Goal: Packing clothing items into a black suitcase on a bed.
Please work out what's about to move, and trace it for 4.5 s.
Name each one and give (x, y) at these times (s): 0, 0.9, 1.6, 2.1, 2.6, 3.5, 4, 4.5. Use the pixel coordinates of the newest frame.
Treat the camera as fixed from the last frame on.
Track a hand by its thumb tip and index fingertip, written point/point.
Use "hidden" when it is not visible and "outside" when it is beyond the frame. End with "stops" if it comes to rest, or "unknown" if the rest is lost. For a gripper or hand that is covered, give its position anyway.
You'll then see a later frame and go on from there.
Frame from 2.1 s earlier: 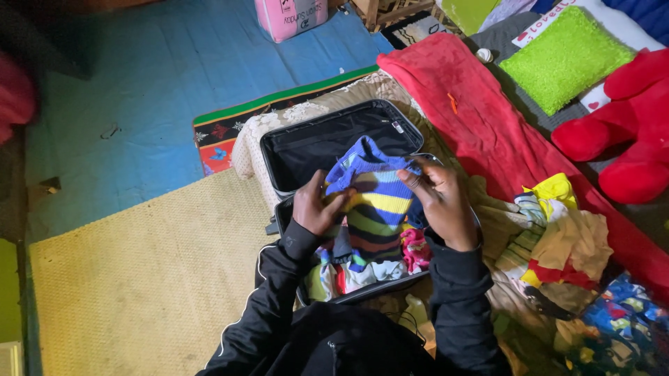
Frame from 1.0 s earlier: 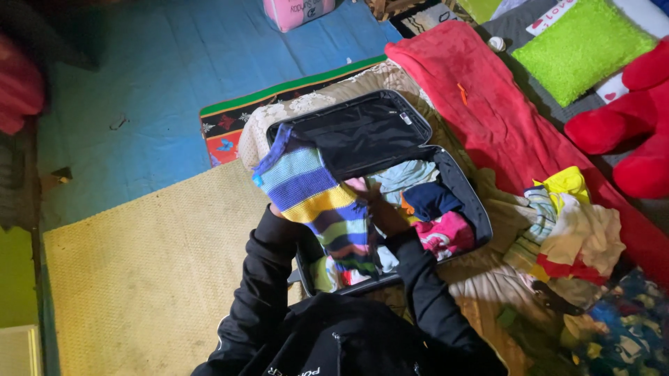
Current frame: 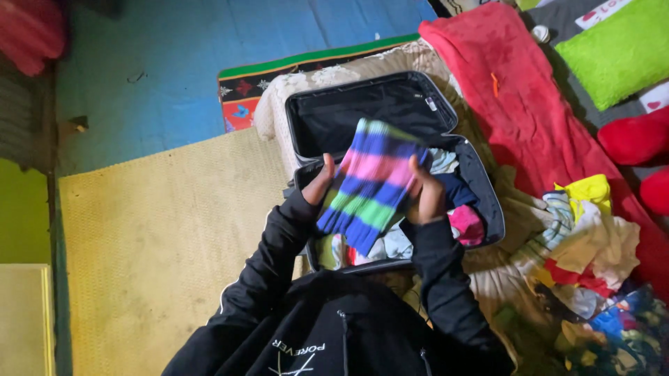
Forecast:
multicolour striped knit sweater: (371, 185) (329, 197) (364, 216) (379, 211) (425, 135) (417, 151) (418, 142) (410, 151)
white garment with red trim: (594, 249) (594, 249) (594, 249) (594, 249) (594, 249) (594, 249) (594, 249) (568, 231)
left hand: (330, 159)/(364, 162) (325, 197)/(331, 198) (347, 217)/(350, 222) (364, 202)/(366, 200) (399, 142)/(393, 132) (403, 165)/(405, 148) (399, 167)/(400, 147) (381, 228)/(383, 205)
right hand: (411, 163)/(401, 157) (395, 212)/(379, 214) (366, 250)/(369, 228) (387, 211)/(384, 207) (424, 149)/(423, 151) (415, 161)/(432, 146) (433, 199)/(440, 188) (531, 239)/(532, 241)

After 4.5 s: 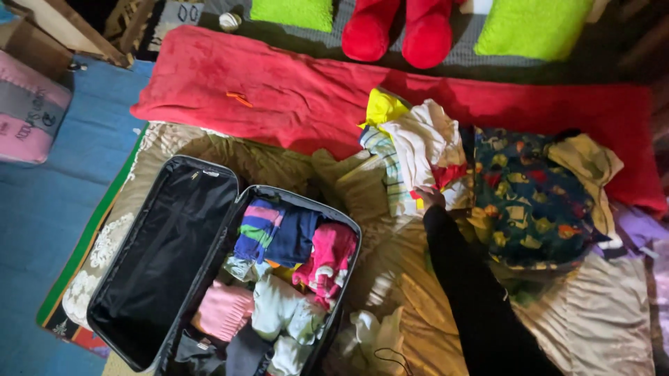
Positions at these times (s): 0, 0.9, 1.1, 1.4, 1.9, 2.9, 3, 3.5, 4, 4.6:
white garment with red trim: (429, 146) (359, 312) (334, 346) (288, 331) outside outside outside outside outside outside
left hand: (293, 375)/(275, 348) outside/(340, 370) outside/(333, 368) outside outside outside outside outside outside outside
right hand: (413, 190)/(416, 186) (371, 333)/(359, 325) (352, 334)/(332, 337) (339, 289)/(303, 289) outside outside outside outside unknown

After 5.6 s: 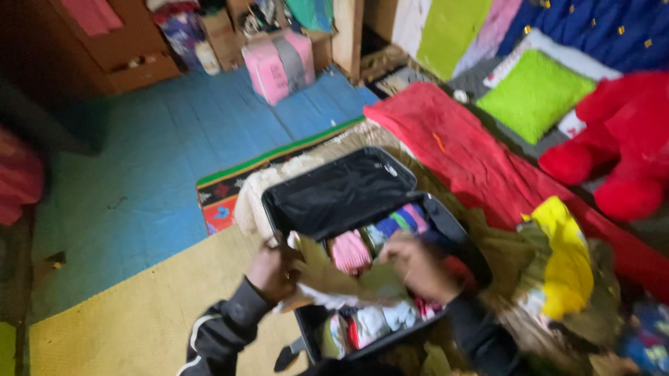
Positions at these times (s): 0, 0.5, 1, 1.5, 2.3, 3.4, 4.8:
white garment with red trim: (340, 280) (309, 310) (338, 269) (342, 265) (342, 242) (312, 241) (347, 261)
left hand: (296, 267)/(302, 259) (293, 266)/(293, 258) (276, 259)/(286, 253) (318, 223)/(328, 230) (320, 201)/(323, 211) (314, 223)/(313, 203) (350, 279)/(346, 252)
right hand: (398, 264)/(391, 258) (332, 306)/(332, 291) (391, 267)/(392, 261) (389, 239)/(380, 232) (355, 235)/(355, 207) (345, 243)/(353, 200) (351, 253)/(351, 244)

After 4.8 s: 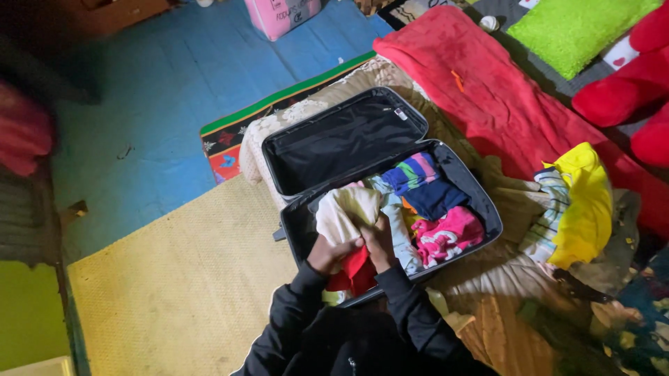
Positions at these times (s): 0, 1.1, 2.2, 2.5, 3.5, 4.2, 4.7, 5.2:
white garment with red trim: (348, 225) (411, 148) (386, 151) (382, 161) (379, 187) stops
yellow garment with grey panels: (581, 204) (581, 204) (581, 204) (581, 204) (581, 204) (562, 202) (477, 218) (416, 248)
left hand: (351, 243)/(349, 213) (395, 188)/(390, 191) (379, 174)/(366, 161) (385, 185)/(387, 169) (386, 203)/(375, 189) (510, 218)/(512, 204) (516, 206)/(524, 187) (452, 205)/(470, 174)
right hand: (353, 217)/(353, 206) (405, 187)/(415, 169) (387, 193)/(395, 179) (378, 204)/(388, 189) (415, 247)/(415, 244) (548, 237)/(560, 238) (551, 227)/(539, 217) (501, 232)/(492, 221)

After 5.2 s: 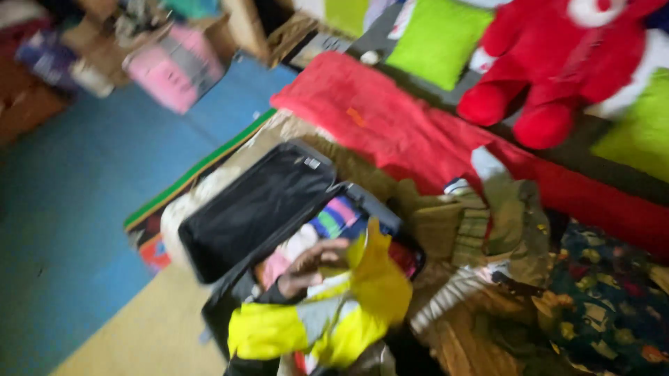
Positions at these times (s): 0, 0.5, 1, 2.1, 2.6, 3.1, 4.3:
yellow garment with grey panels: (340, 308) (298, 287) (264, 317) (286, 298) (249, 304) (250, 349) (230, 362)
left hand: (328, 283)/(340, 241) (221, 348)/(227, 312) (192, 338)/(191, 321) (209, 343)/(221, 347) (176, 348)/(204, 322) (209, 347)/(209, 326) (192, 357)/(197, 346)
right hand: (410, 266)/(403, 253) (330, 255)/(324, 243) (309, 256)/(305, 245) (266, 292)/(270, 265) (219, 340)/(219, 317) (258, 348)/(255, 330) outside/(188, 356)

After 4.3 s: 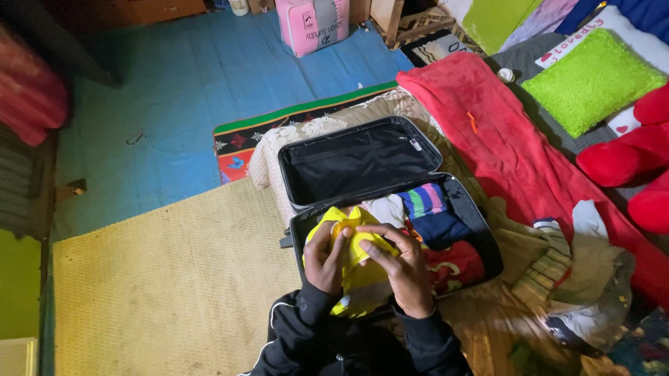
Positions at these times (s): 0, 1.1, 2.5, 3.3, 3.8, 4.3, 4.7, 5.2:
yellow garment with grey panels: (353, 259) (339, 262) (369, 228) (392, 241) (398, 245) (406, 237) (373, 236) (373, 209)
left hand: (347, 234)/(350, 228) (308, 222)/(318, 222) (356, 197)/(334, 173) (383, 217)/(375, 169) (367, 233)/(364, 219) (360, 231)/(349, 222) (351, 190)/(339, 189) (369, 187)/(361, 172)
right hand: (365, 241)/(360, 227) (387, 275)/(384, 268) (422, 173)/(439, 166) (396, 200)/(398, 185) (461, 190)/(472, 175) (493, 223)/(493, 214) (412, 195)/(423, 187) (390, 204)/(385, 180)

